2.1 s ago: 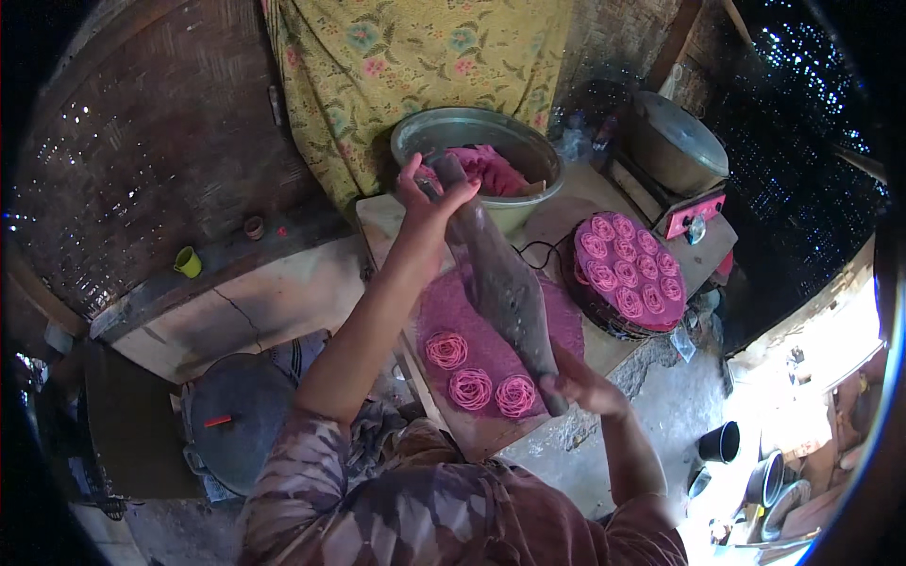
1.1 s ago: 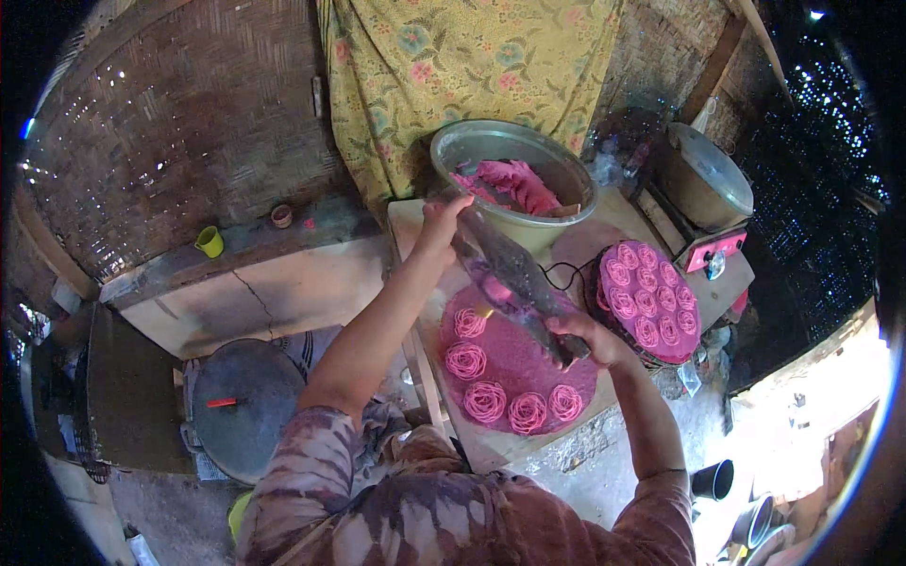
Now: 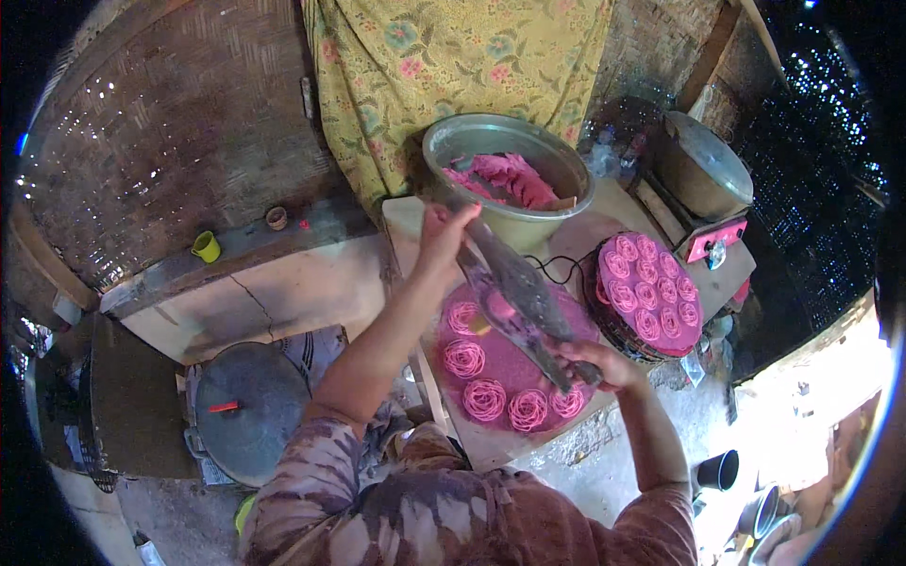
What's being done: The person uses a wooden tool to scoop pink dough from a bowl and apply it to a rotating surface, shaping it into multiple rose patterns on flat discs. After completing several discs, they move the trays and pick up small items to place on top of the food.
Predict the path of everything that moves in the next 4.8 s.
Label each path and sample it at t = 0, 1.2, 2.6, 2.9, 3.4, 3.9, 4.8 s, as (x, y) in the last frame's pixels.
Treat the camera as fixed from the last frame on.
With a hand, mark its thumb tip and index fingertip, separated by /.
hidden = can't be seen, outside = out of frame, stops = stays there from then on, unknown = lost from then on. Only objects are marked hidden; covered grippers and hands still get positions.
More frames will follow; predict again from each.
wooden press handle with plunger: (522, 289) (553, 324) (583, 318) (586, 335) (565, 299) (536, 285) (531, 288)
wooden press handle with brass barrel: (501, 314) (534, 343) (563, 335) (565, 355) (547, 312) (520, 303) (518, 304)
left hand: (473, 204)/(452, 212) (511, 248)/(499, 245) (546, 239)/(525, 239) (548, 258)/(529, 258) (526, 213)/(518, 211) (494, 211)/(490, 205) (481, 221)/(476, 216)
right hand: (565, 347)/(548, 368) (589, 379)/(586, 398) (615, 356)/(608, 386) (621, 371)/(614, 402) (602, 333)/(587, 358) (577, 308)/(574, 345) (567, 307)/(571, 336)

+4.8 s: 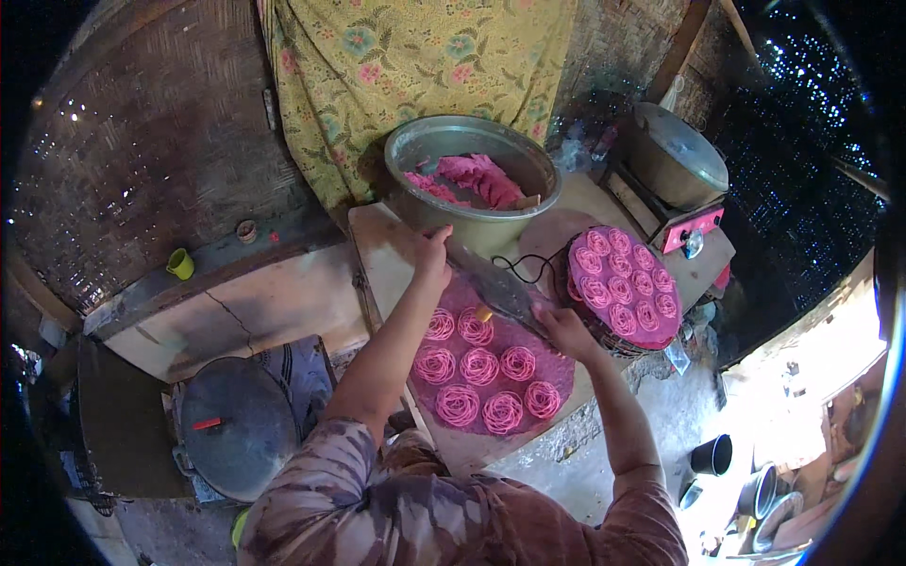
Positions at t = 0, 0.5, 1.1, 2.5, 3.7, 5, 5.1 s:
wooden press handle with plunger: (501, 290) (530, 285) (539, 296) (533, 309) (480, 390) (386, 228) (392, 231)
wooden press handle with brass barrel: (488, 307) (513, 303) (529, 316) (517, 328) (522, 412) (312, 189) (340, 189)
left hand: (448, 225)/(443, 220) (420, 200)/(455, 215) (443, 236)/(468, 247) (473, 235)/(487, 245) (538, 418)/(554, 392) (349, 194)/(339, 176) (377, 193)/(367, 181)
right hand: (539, 309)/(544, 337) (577, 296)/(570, 334) (579, 298)/(589, 339) (572, 328)/(572, 363) (549, 355)/(552, 361) (502, 205)/(522, 193) (500, 206)/(519, 194)

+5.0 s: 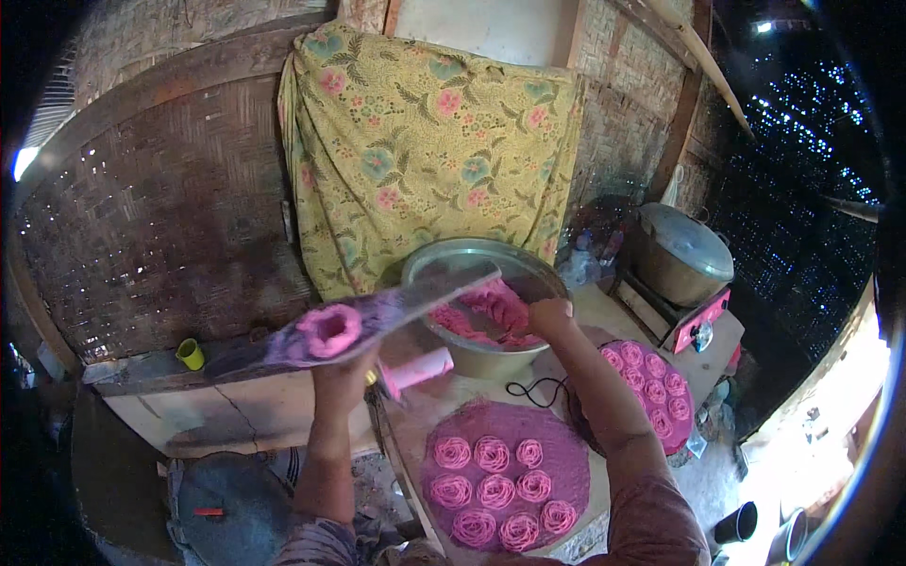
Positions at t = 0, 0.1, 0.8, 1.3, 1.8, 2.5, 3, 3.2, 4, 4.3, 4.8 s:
wooden press handle with plunger: (408, 375) (413, 376) (426, 365) (401, 369) (345, 401) (313, 445) (294, 445) (310, 447) (345, 465) (329, 452) (311, 458)
wooden press handle with brass barrel: (334, 331) (362, 331) (379, 341) (348, 321) (452, 395) (411, 412) (387, 408) (410, 414) (344, 383) (386, 383) (383, 390)
wooden spatula: hidden hidden hidden (537, 324) (562, 369) (504, 437) (480, 436) (471, 446) (497, 422) (472, 449) (505, 439)
left hand: (372, 339)/(361, 320) (398, 338)/(388, 325) (412, 341)/(402, 319) (379, 320)/(368, 314) (478, 392)/(464, 377) (446, 412)/(438, 390) (413, 401)/(404, 383) (429, 408)/(419, 388) (378, 384)/(368, 380) (414, 377)/(402, 377) (411, 388)/(405, 375)
right hand: (517, 334)/(536, 319) (514, 333)/(533, 319) (489, 286)/(492, 284) (525, 308)/(523, 309) (597, 369)/(584, 351) (557, 427)/(536, 408) (540, 425)/(520, 400) (519, 433)/(487, 408) (557, 431)/(543, 403) (505, 470)/(497, 449) (553, 464)/(541, 434)

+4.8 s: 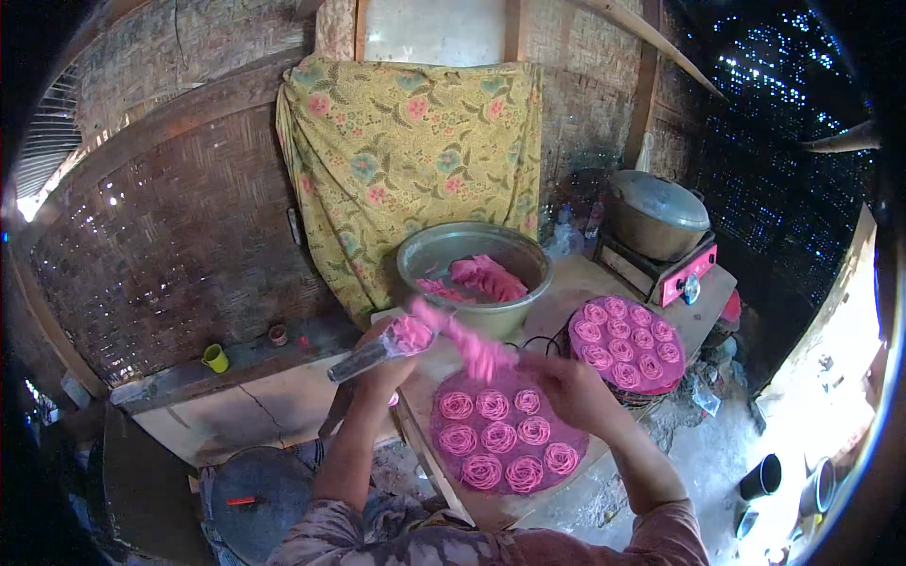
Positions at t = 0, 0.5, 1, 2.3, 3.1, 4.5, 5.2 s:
wooden press handle with plunger: (340, 408) (344, 391) (335, 377) (595, 383) (652, 419) (714, 423) (586, 374)
wooden press handle with brass barrel: (396, 342) (392, 318) (380, 323) (508, 426) (576, 454) (652, 428) (539, 434)
wooden spatula: (488, 352) (471, 363) (427, 353) (534, 291) stops
round purple mat with dough roses: (510, 430) (510, 430) (510, 430) (510, 430) (510, 430) (493, 417) (494, 414)
left hand: (420, 339)/(414, 328) (419, 316)/(409, 299) (402, 317)/(395, 307) (533, 449)/(537, 430) (466, 439)/(469, 423) (441, 359)/(442, 358) (481, 285)/(557, 268)
right hand: (539, 384)/(525, 359) (512, 397)/(498, 377) (472, 380)/(461, 368) (582, 436)/(609, 381) (638, 512)/(585, 476) (681, 502)/(640, 455) (641, 452)/(550, 471)

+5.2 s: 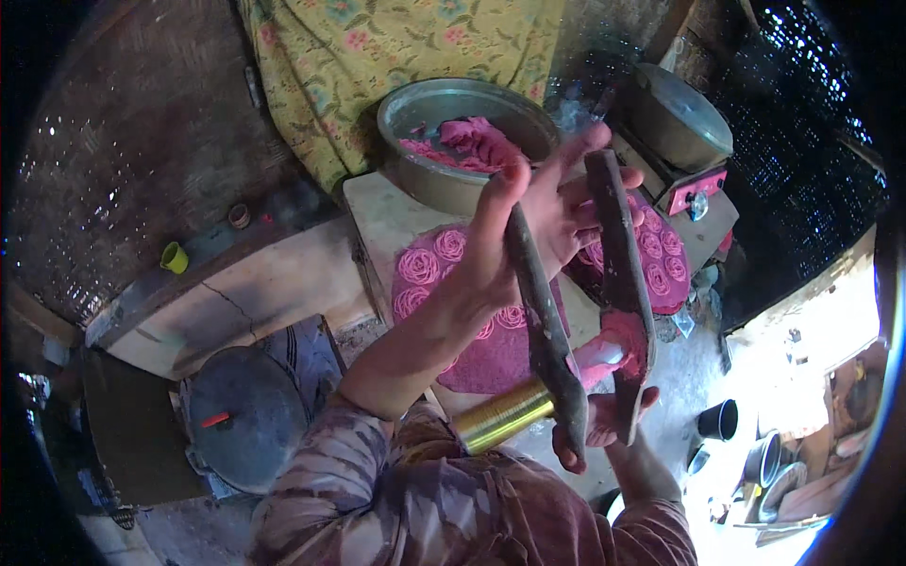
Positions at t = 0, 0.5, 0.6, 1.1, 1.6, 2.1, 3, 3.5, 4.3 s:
wooden press handle with plunger: (626, 297) (530, 309) (524, 305) (533, 302) (526, 310) (561, 308) (569, 314) (556, 296) (592, 282)
wooden press handle with brass barrel: (556, 371) (505, 337) (498, 327) (507, 326) (505, 333) (540, 333) (549, 336) (539, 317) (580, 304)
left hand: (504, 145)/(607, 142) (432, 228)/(465, 231) (428, 219)/(456, 224) (430, 206)/(457, 213) (431, 224)/(457, 237) (467, 223)/(497, 235) (471, 219)/(499, 234) (474, 201)/(500, 219) (499, 206)/(525, 219)
right hand: (657, 395)/(551, 401) (570, 339)/(550, 364) (565, 344)/(545, 362) (574, 343)/(558, 373) (568, 348)/(555, 375) (604, 338)/(581, 359) (611, 345)/(601, 377) (603, 329)/(584, 358) (634, 305)/(631, 339)

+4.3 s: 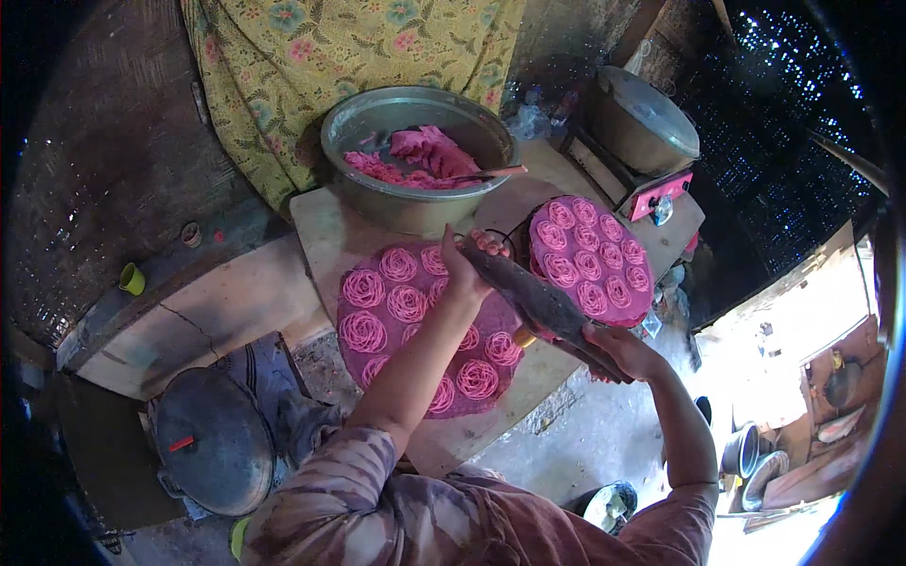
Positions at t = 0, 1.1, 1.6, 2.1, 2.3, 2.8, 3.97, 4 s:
wooden press handle with plunger: (544, 303) (514, 280) (485, 310) (495, 285) (474, 288) (496, 310) (597, 319) (605, 298)
wooden press handle with brass barrel: (531, 325) (498, 301) (470, 332) (481, 306) (462, 313) (484, 333) (407, 307) (384, 295)
left hand: (445, 223)/(472, 237) (415, 190)/(438, 208) (402, 223)/(420, 240) (406, 196)/(422, 215) (383, 201)/(402, 220) (416, 229)/(431, 249) (419, 330)/(420, 313) (397, 314)/(398, 295)
right hand: (590, 326)/(587, 360) (560, 299)/(557, 340) (531, 331)/(530, 372) (539, 308)/(541, 343) (521, 315)/(524, 350) (537, 337)/(545, 364) (612, 192)/(624, 155) (648, 166)/(661, 140)

